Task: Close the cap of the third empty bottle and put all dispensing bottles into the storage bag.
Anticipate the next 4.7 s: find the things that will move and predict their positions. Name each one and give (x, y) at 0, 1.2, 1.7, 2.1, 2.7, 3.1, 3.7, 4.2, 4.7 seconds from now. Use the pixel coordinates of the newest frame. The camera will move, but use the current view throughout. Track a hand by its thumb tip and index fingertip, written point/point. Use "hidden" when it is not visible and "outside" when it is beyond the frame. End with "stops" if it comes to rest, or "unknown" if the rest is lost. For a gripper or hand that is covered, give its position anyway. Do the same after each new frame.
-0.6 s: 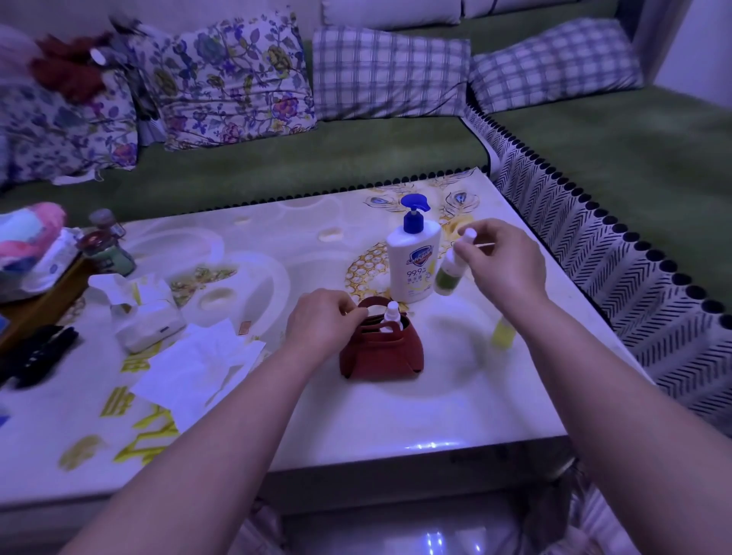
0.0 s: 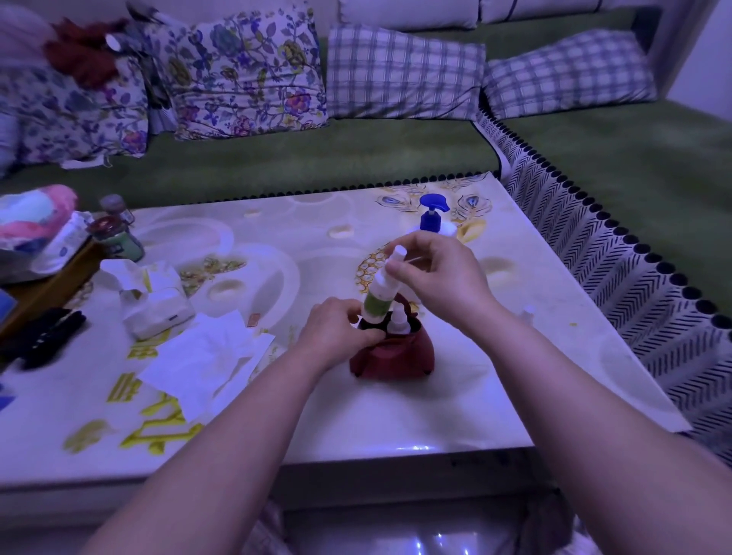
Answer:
small white bottle with green label: (383, 288) (363, 312) stops
small yellow bottle with white cap: (526, 317) (526, 317) (526, 317) (534, 324) (545, 334) (533, 325) (399, 276) (377, 305) hidden
left hand: (383, 331)/(376, 320) (362, 304)/(356, 310) (363, 300)/(357, 297) (391, 292)/(384, 279) (444, 278)/(449, 270) (399, 275)/(411, 266) (373, 310)/(370, 294) (377, 321)/(366, 295) (362, 301)/(363, 289)
right hand: (386, 262)/(385, 256) (400, 303)/(398, 302) (402, 295)/(400, 279) (444, 301)/(440, 277) (532, 314)/(530, 296) (518, 301)/(514, 301) (397, 259)/(397, 244) (383, 280)/(379, 276) (379, 301)/(368, 301)

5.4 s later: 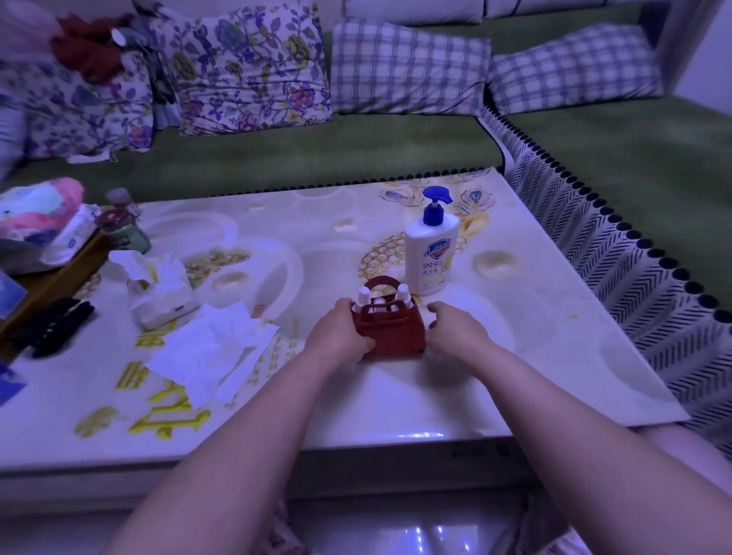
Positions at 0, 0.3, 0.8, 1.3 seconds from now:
small red storage bag: (389, 327) (365, 311) (349, 277) (351, 277)
small white bottle with green label: (364, 299) (341, 283) (330, 253) (328, 251)
small clear bottle with white cap: (403, 296) (375, 283) (363, 251) (362, 247)
left hand: (370, 341)/(354, 307) (347, 316)/(337, 299) (332, 283)/(323, 266) (341, 292)/(319, 270)
right hand: (427, 332)/(425, 309) (397, 322)/(378, 293) (376, 290)/(365, 258) (398, 291)/(387, 273)

